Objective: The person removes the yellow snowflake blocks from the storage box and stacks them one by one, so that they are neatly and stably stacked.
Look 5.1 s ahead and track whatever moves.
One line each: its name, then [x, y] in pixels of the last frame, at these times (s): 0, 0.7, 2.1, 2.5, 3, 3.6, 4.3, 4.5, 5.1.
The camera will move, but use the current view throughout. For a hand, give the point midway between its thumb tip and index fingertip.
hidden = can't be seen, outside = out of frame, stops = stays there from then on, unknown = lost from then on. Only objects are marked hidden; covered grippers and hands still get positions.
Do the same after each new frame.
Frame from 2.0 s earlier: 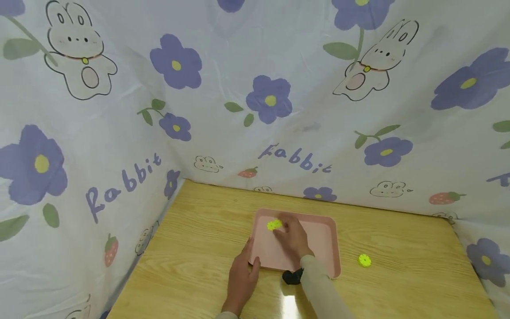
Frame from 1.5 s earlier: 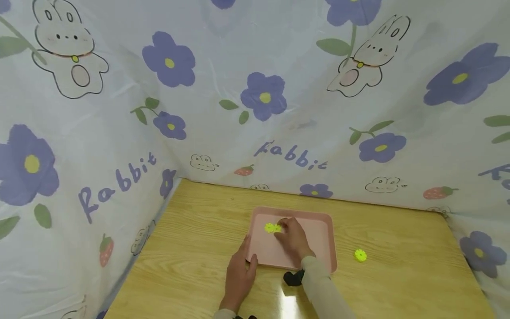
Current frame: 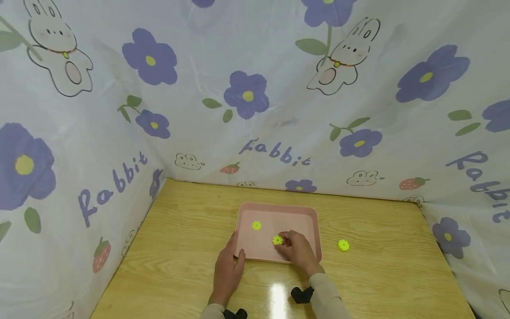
yellow snowflake block: [277, 240] [293, 234] [345, 243] stops
right hand: [269, 240] [283, 235] [336, 241] [336, 241] [334, 241] [330, 241] [337, 237] [327, 229] [279, 221]

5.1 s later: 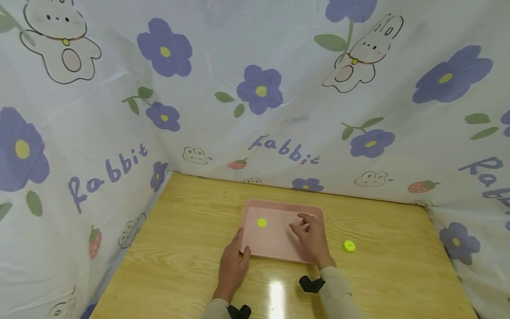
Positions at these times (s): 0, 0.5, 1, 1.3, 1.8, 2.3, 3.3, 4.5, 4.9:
yellow snowflake block: [262, 222] [262, 222] [262, 224] [264, 225] [266, 226] [268, 228] [269, 230] [334, 227] [356, 238]
right hand: [285, 219] [258, 220] [253, 221] [255, 223] [258, 224] [259, 227] [260, 229] [323, 225] [346, 234]

